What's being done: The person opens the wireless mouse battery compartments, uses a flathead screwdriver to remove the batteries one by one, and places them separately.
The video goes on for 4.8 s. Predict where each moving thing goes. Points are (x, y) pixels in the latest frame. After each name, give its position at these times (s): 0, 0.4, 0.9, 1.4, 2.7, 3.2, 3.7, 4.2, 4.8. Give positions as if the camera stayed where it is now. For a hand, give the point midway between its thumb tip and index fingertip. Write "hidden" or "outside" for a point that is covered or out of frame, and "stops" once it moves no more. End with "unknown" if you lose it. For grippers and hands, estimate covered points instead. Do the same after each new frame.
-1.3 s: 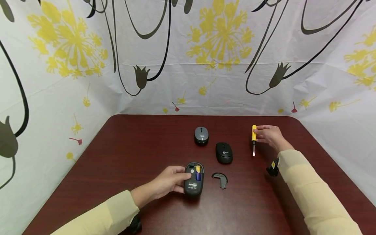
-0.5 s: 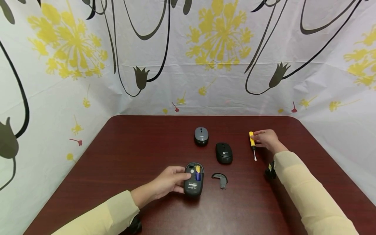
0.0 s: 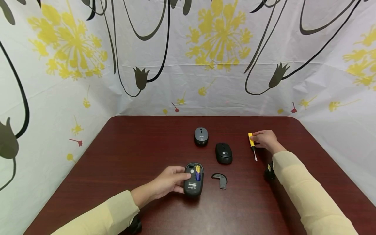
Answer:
blue and yellow battery: (198, 173) (198, 173) (198, 174) (198, 173) (201, 174) (203, 176) (203, 178) (204, 179) (205, 171)
left hand: (195, 175) (195, 175) (195, 176) (196, 175) (198, 176) (200, 179) stops
right hand: (255, 137) (254, 137) (256, 137) (258, 134) (216, 156) (208, 170) (206, 174) (207, 176) (209, 166)

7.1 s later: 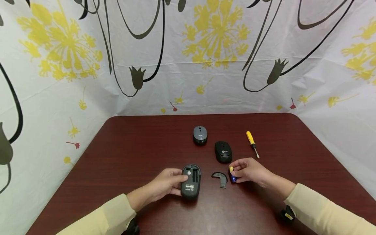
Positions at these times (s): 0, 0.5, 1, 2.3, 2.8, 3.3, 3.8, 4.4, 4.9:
dark gray wireless mouse: (190, 181) (189, 180) (187, 178) (149, 145) (139, 140) (137, 142) stops
left hand: (192, 177) (191, 176) (188, 174) (148, 140) (137, 135) (135, 138) stops

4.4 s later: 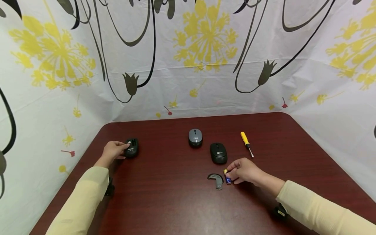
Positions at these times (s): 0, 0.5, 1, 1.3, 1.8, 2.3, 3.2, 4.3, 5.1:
left hand: (130, 144) (129, 144) (126, 137) (135, 135) (167, 142) (196, 152) (214, 157) (218, 155) (216, 151)
right hand: (230, 175) (230, 175) (230, 173) (232, 167) (232, 153) (229, 151) (229, 155) (228, 155) (227, 152)

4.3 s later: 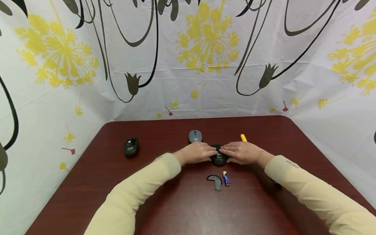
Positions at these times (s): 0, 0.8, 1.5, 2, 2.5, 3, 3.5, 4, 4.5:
black wireless mouse: (219, 155) (218, 153) (214, 151) (203, 154) (198, 160) (196, 165) (194, 172) stops
curved dark battery cover: hidden hidden hidden hidden (200, 152) (198, 155) (196, 161) stops
left hand: (218, 157) (216, 152) (212, 151) (202, 151) (196, 152) (195, 159) (196, 166) stops
right hand: (227, 157) (227, 154) (221, 150) (211, 152) (205, 151) (203, 158) (202, 164) (201, 166) (199, 160)

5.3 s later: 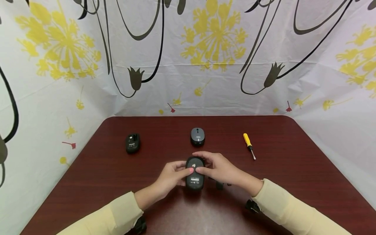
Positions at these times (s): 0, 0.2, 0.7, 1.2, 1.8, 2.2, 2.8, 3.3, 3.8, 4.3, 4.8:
curved dark battery cover: (198, 161) (198, 161) (198, 162) (197, 161) (196, 160) (194, 160) (201, 151) (204, 149) (204, 153) (204, 158) (205, 159)
right hand: (197, 162) (197, 162) (197, 162) (196, 162) (195, 162) (197, 159) (203, 148) (209, 145) (209, 150) (208, 155) (209, 156)

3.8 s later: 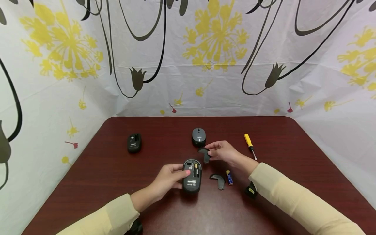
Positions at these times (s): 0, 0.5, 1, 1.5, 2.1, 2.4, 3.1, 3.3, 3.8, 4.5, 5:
right hand: (210, 150) (209, 155) (210, 156) (210, 156) (210, 156) (210, 156) (226, 139) (235, 134) (252, 131) (252, 137) (251, 138)

